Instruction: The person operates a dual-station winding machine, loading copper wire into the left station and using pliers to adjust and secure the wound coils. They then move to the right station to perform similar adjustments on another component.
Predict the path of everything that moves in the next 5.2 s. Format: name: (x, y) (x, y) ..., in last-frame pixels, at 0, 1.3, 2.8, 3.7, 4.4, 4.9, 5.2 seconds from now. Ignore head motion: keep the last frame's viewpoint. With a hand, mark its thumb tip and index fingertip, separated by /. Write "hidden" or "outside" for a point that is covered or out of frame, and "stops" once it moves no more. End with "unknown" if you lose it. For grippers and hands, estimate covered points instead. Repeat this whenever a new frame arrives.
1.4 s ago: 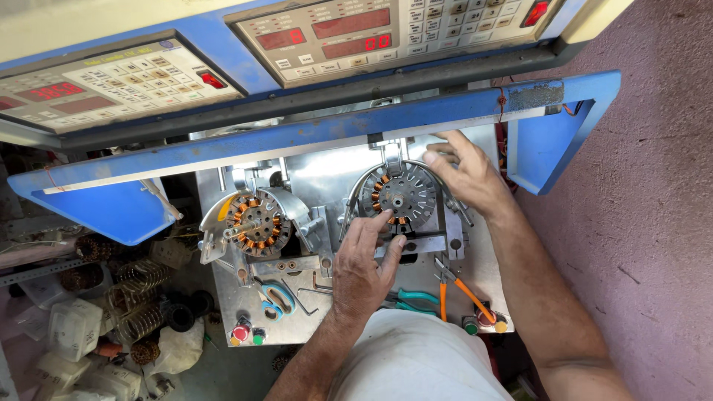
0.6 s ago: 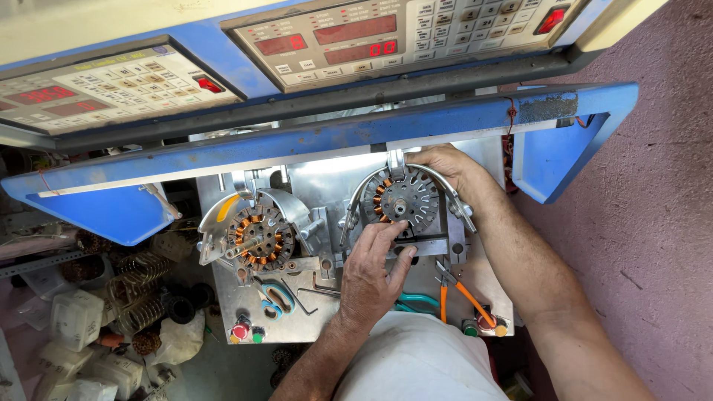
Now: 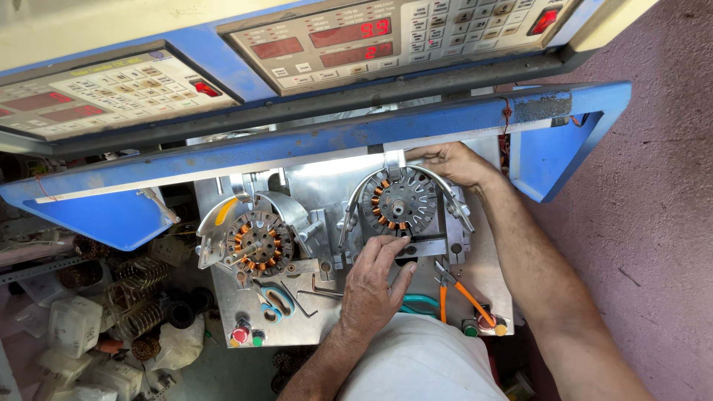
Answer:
left hand: (413, 268)/(405, 238) (434, 237)/(362, 201) (432, 241)/(369, 199) (425, 280)/(401, 241) (416, 120)/(405, 131) (419, 116)/(393, 119) (405, 178)/(368, 143)
right hand: (418, 169)/(406, 157) (393, 128)/(387, 127) (479, 197)/(482, 176) (485, 333)/(478, 312) (482, 334)/(476, 314) (485, 323)/(481, 307) (482, 343)/(480, 327)

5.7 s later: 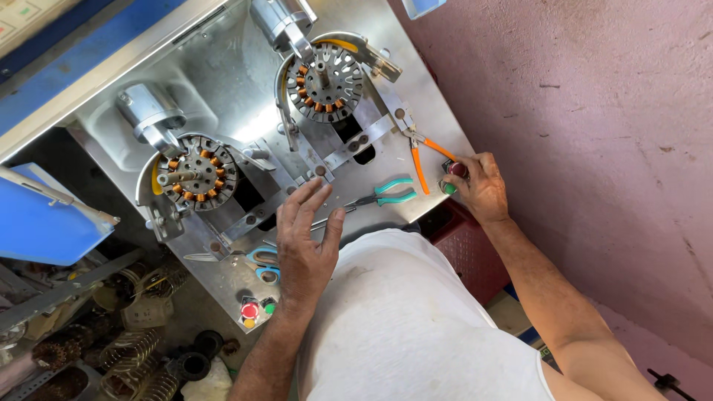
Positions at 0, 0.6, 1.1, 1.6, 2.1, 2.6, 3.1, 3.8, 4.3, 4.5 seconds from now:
left hand: (342, 212)/(327, 188) (295, 279)/(286, 258) (270, 267)/(262, 249) (270, 253)/(263, 237) (254, 257)/(249, 245) (244, 266)/(239, 253) (249, 265)/(245, 252) (251, 265)/(247, 251) stops
right hand: (443, 180)/(457, 160) (452, 195)/(468, 153) (439, 174)/(448, 142) (404, 160)/(403, 132) (360, 176)/(351, 165) (325, 197)/(313, 188) (326, 206)/(313, 197) stops

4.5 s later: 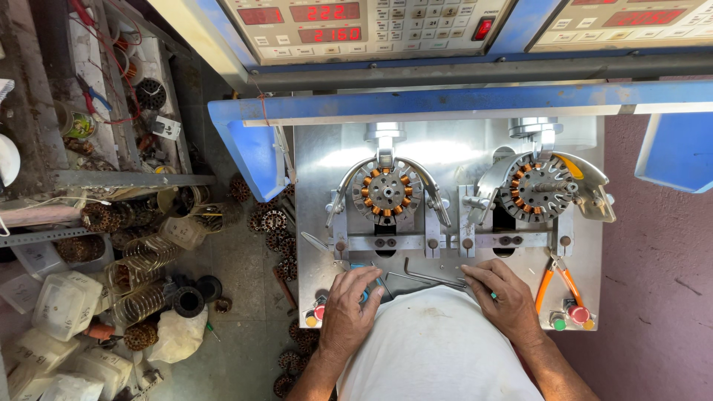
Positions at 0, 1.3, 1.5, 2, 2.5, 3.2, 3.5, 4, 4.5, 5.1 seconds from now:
right hand: (467, 282)/(463, 266) (467, 283)/(464, 269) (468, 284)/(464, 270) (469, 284)/(465, 270) (467, 283)/(467, 272) (465, 283)/(465, 272) (465, 283)/(465, 271) (464, 284)/(464, 273) (465, 283)/(464, 273) (485, 288)/(487, 276)

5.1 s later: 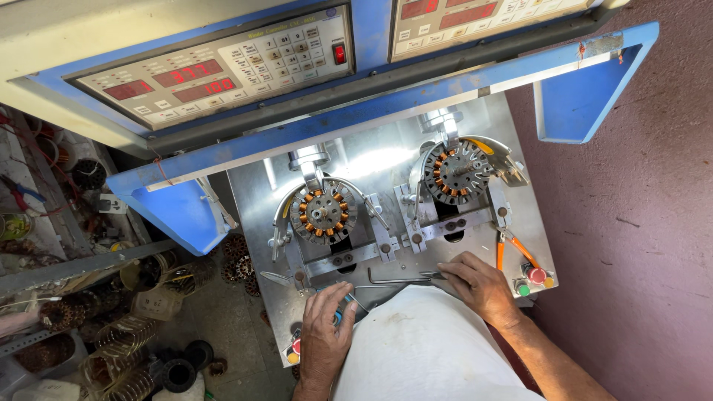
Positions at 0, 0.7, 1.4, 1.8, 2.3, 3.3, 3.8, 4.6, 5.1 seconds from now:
left hand: (354, 304)/(349, 289) (343, 315)/(333, 299) (318, 339)/(319, 327) (311, 340)/(314, 330) stops
right hand: (443, 278)/(441, 266) (459, 280)/(455, 266) (453, 281)/(448, 267) (445, 282)/(440, 269) (439, 289)/(432, 274) stops

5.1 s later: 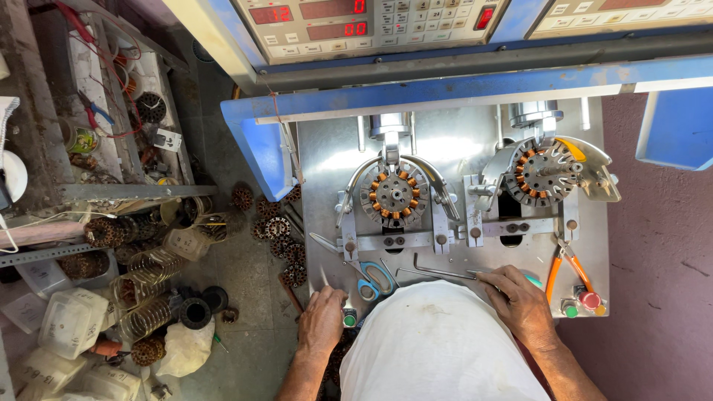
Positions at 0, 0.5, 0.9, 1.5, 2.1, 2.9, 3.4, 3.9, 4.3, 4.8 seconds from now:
round stator with full ring of copper coils: (393, 195) (393, 195) (393, 195) (382, 173) (386, 174) (400, 183) stops
left hand: (337, 310)/(343, 296) (337, 311)/(343, 297) (342, 311)/(343, 298) (348, 126)/(353, 125) (390, 113)/(392, 114) (339, 166)/(330, 148) (353, 309)/(335, 300) (352, 305)/(329, 306) (354, 308)/(332, 308) (354, 313)/(341, 302)
right hand: (484, 288)/(480, 273) (484, 288)/(481, 275) (465, 279)/(462, 264) (367, 221)/(426, 166) (353, 203)/(426, 164) (372, 253)/(422, 202) (482, 298)/(506, 261) (525, 311)/(545, 281) (542, 304)/(552, 279) (554, 301)/(564, 282)

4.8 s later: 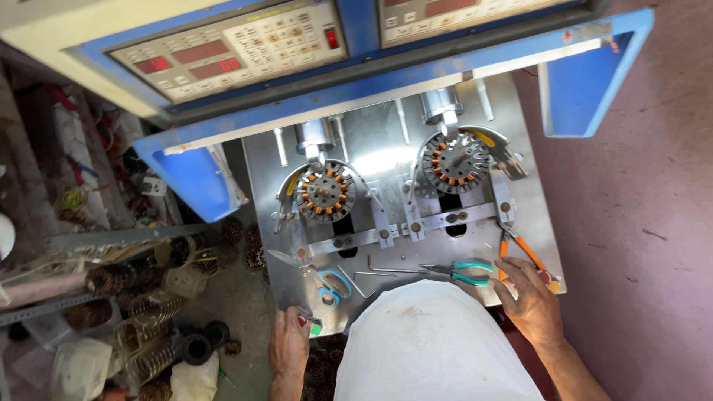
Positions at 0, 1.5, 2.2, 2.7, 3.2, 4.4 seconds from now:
left hand: (312, 324)/(299, 316) (313, 315)/(296, 293) (316, 317)/(299, 289) stops
right hand: (489, 284)/(498, 264) (440, 273)/(442, 252) (438, 279)/(440, 263) stops

